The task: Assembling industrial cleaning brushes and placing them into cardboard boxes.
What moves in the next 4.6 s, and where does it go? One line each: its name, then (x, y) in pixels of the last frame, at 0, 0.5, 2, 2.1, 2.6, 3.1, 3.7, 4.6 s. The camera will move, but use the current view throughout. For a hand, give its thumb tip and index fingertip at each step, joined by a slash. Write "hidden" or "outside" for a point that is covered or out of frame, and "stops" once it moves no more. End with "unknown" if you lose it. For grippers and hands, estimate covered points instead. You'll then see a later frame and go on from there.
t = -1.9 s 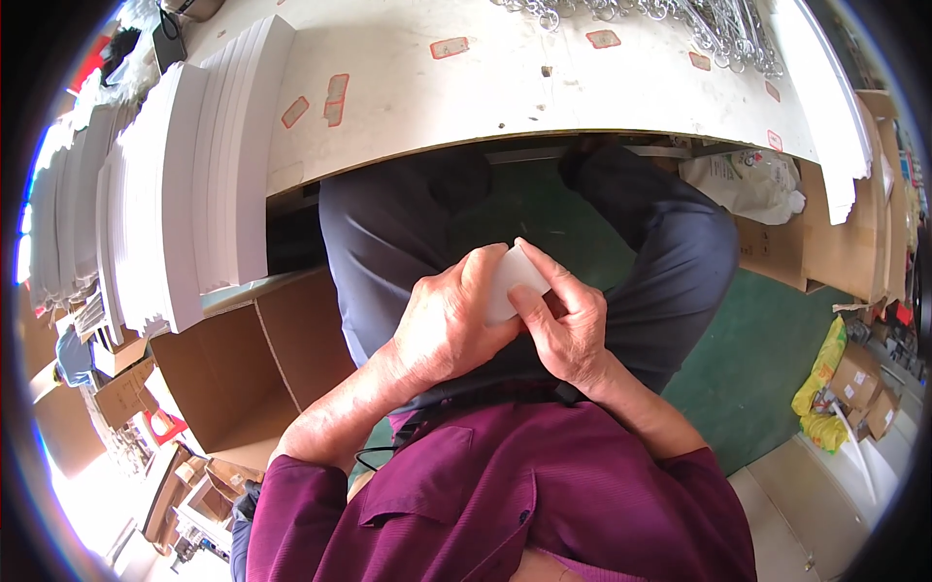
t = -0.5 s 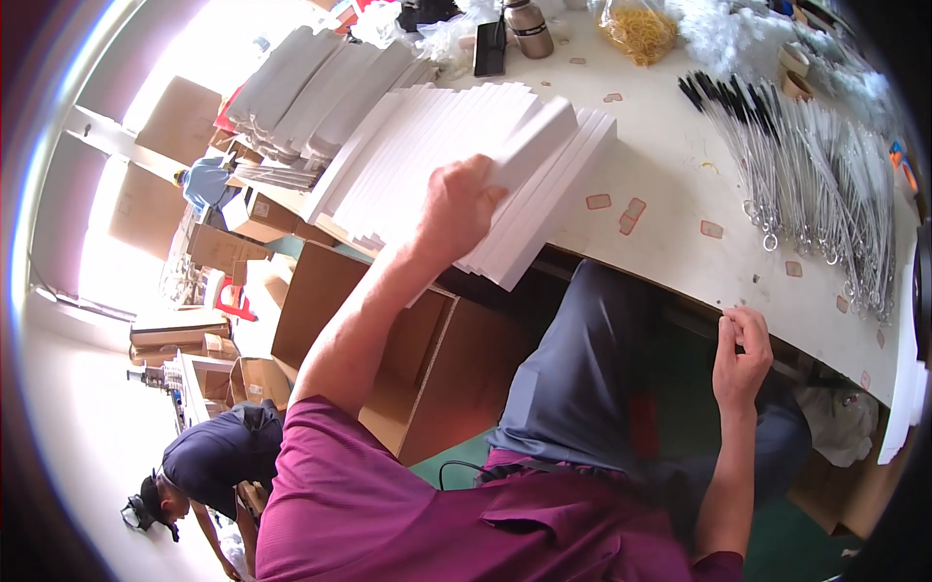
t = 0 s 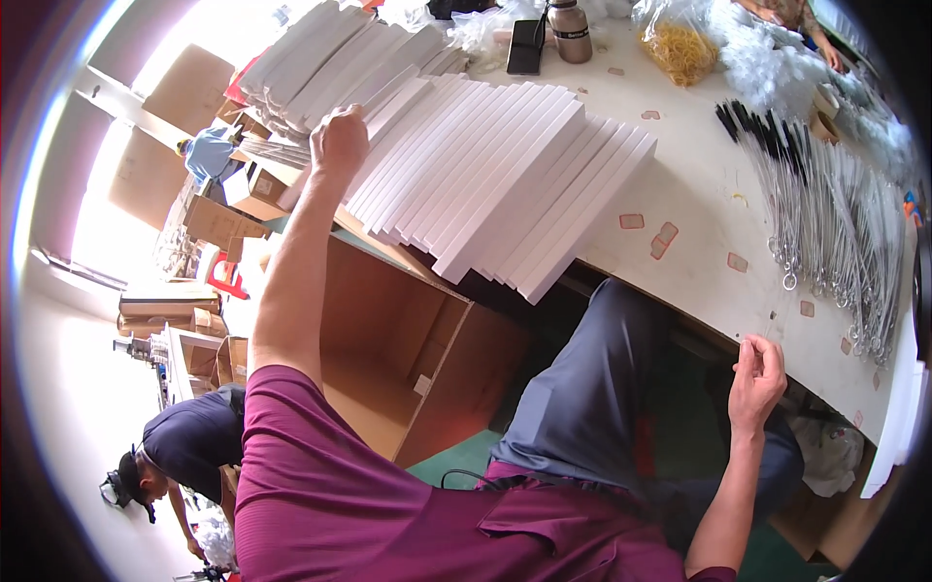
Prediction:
long white cardboard box: hidden hidden (893, 395) (893, 395) (894, 399) (769, 338) (732, 336) (709, 337)
left hand: (361, 119)/(354, 116) (359, 124)/(355, 119) (671, 271)/(682, 250) (670, 273)/(681, 250) (676, 281)/(685, 259) (736, 410)/(778, 377) (742, 385)/(783, 358) (728, 385)/(770, 364)
right hand: (748, 341)/(748, 337) (738, 339)/(741, 336) (868, 460)/(888, 454) (866, 459)/(885, 454) (864, 460)/(881, 463) (780, 429)/(818, 394) (772, 424)/(809, 394) (780, 420)/(771, 410)

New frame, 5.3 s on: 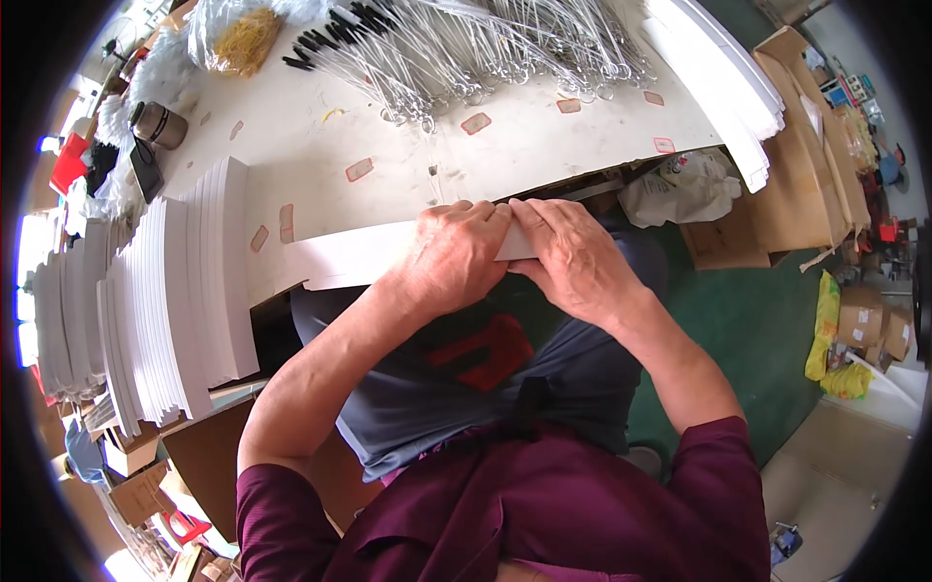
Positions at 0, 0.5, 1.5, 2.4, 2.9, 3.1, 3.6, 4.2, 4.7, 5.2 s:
long white cardboard box: (425, 247) (448, 239) (435, 204) (423, 290) (414, 303) (430, 301) (446, 311) (447, 314) (451, 320) (451, 321)
left hand: (498, 260)/(500, 218) (470, 265)/(470, 211) (451, 242)/(422, 179) (451, 313)/(430, 257) (454, 309)/(425, 262) (453, 317)/(427, 260) (467, 330)/(449, 269) (465, 332)/(448, 279) (463, 331)/(443, 284) (460, 333)/(442, 288)
right hand: (519, 264)/(520, 207) (515, 256)/(509, 199) (488, 227)/(479, 166) (497, 245)/(475, 225) (488, 270)/(496, 229) (473, 287)/(476, 260) (463, 311)/(466, 318) (466, 307)/(465, 277) (459, 294)/(463, 294) (462, 290)/(468, 301)

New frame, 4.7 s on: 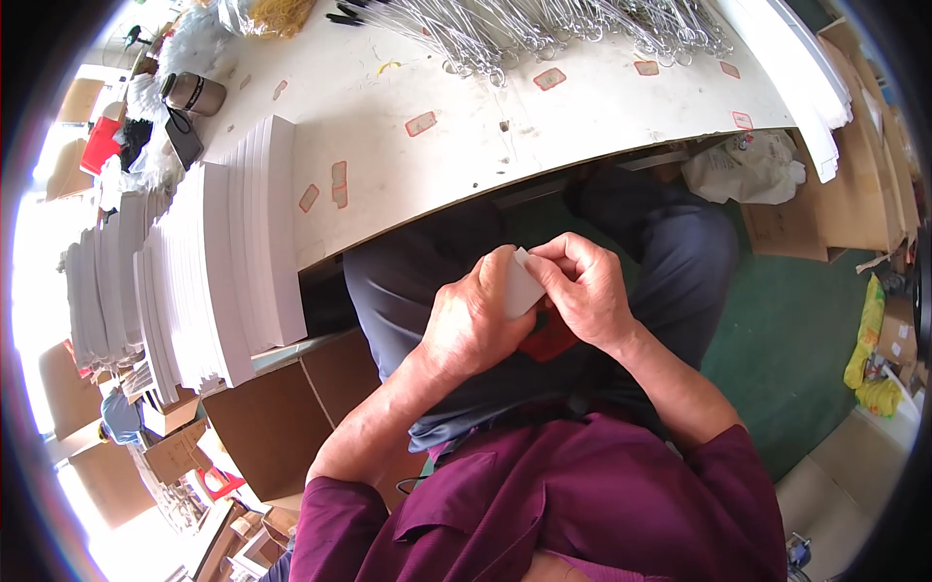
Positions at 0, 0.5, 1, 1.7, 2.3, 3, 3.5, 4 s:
long white cardboard box: (515, 288) (516, 289) (511, 289) (515, 292) (513, 292) (512, 296) (502, 285) (375, 251)
left hand: (528, 300)/(510, 250) (525, 302)/(508, 253) (524, 306)/(505, 251) (521, 309)/(508, 253) (521, 309)/(504, 254) (521, 315)/(507, 256) (513, 298)/(494, 243) (404, 216)/(362, 188)
right hand: (528, 261)/(531, 261) (530, 256)/(535, 269) (513, 286)/(518, 249) (537, 271)/(533, 276) (534, 273)/(534, 274) (508, 320)/(515, 260) (513, 283)/(511, 246) (557, 171)/(560, 159)

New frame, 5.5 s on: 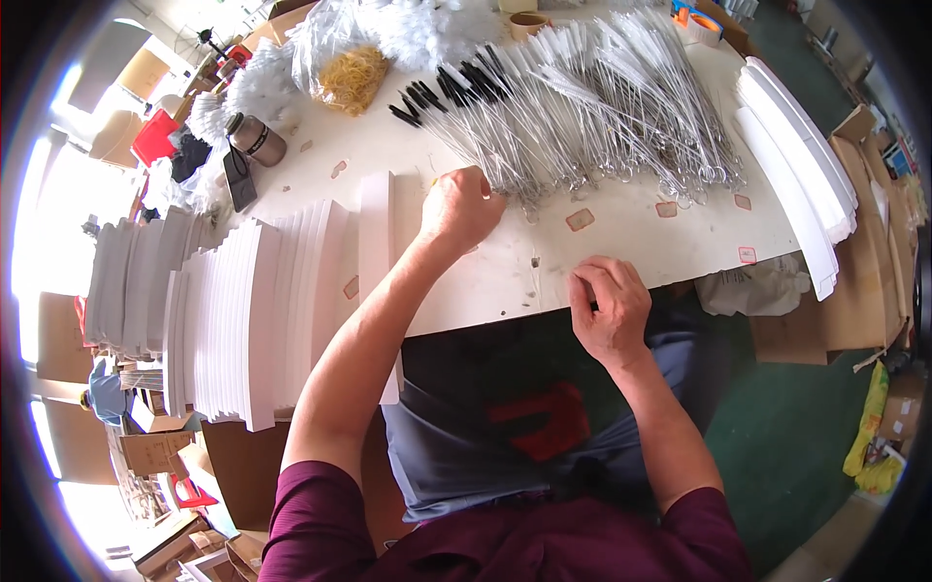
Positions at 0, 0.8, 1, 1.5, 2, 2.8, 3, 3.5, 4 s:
small bunch of black-bristled wire brushes: hidden hidden (486, 149) (478, 134) (474, 120) (477, 110) (438, 103) (461, 130) (504, 231)
left hand: (491, 198)/(480, 197) (520, 192)/(515, 197) (525, 192)/(519, 191) (513, 176)/(506, 178) (512, 170)/(512, 165) (513, 164)/(505, 158) (418, 105)/(423, 106) (471, 170)/(464, 153) (517, 338)/(512, 331)
right hand: (580, 275)/(581, 273) (581, 275)/(582, 274) (581, 275)/(583, 273) (574, 263)/(578, 252) (527, 166)/(525, 140) (479, 190)/(490, 143) (491, 173)/(511, 121) (492, 172)/(502, 129) (506, 162)/(518, 141)

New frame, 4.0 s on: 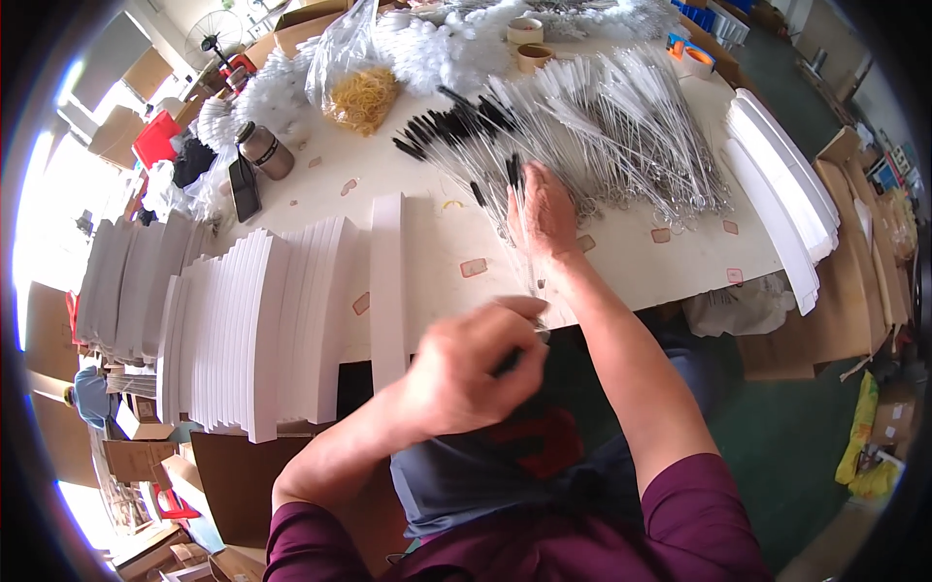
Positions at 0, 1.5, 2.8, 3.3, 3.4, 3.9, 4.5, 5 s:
small bunch of black-bristled wire brushes: (523, 253) (667, 323) (665, 267) (667, 268) (667, 268) (669, 268) (607, 242) (613, 231)
left hand: (532, 352)/(529, 344) (591, 448)/(598, 437) (506, 211)/(508, 203) (536, 216)/(537, 210) (545, 207)/(548, 199) (554, 182)/(557, 177) (566, 215)/(570, 208) (563, 207)/(557, 182)
right hand: (513, 190)/(525, 170) (684, 275)/(659, 270) (660, 246)/(644, 259) (660, 245)/(647, 259) (659, 245)/(647, 259) (660, 246)/(644, 258) (585, 196)/(589, 226) (588, 202)/(583, 216)

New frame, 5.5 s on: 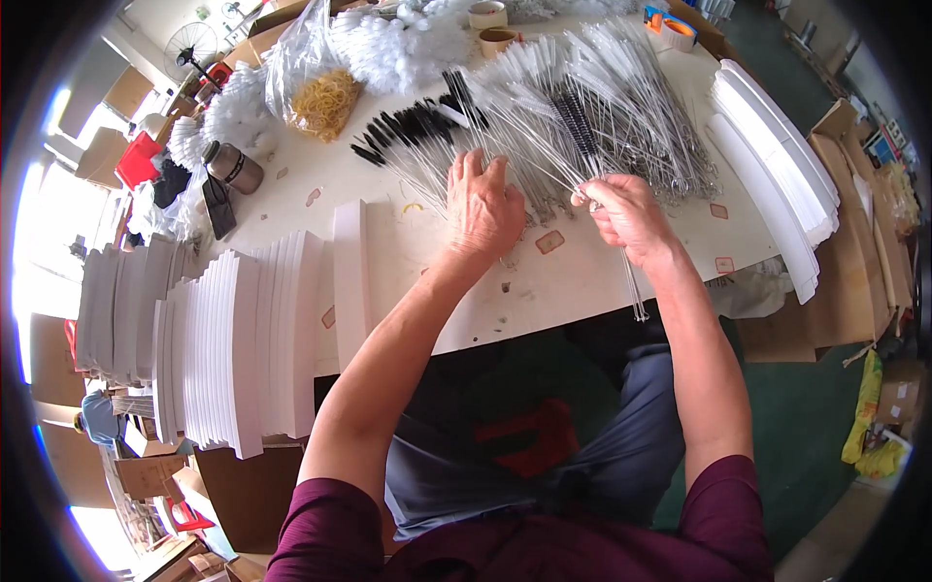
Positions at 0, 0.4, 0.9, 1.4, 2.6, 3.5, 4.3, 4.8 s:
small bunch of black-bristled wire brushes: (612, 208) (678, 204) (698, 203) (641, 205) (637, 147) (577, 194) (650, 194) (587, 174)
bunch of white-bristled wire brushes: (534, 145) (581, 148) (605, 147) (580, 150) (559, 123) hidden hidden hidden
right hand: (582, 186)/(580, 204) (663, 190)/(655, 205) (677, 188)/(671, 200) (610, 202)/(622, 201) (621, 147)/(632, 168) (552, 193)/(564, 193) (629, 187)/(637, 199) (556, 182)/(580, 167)

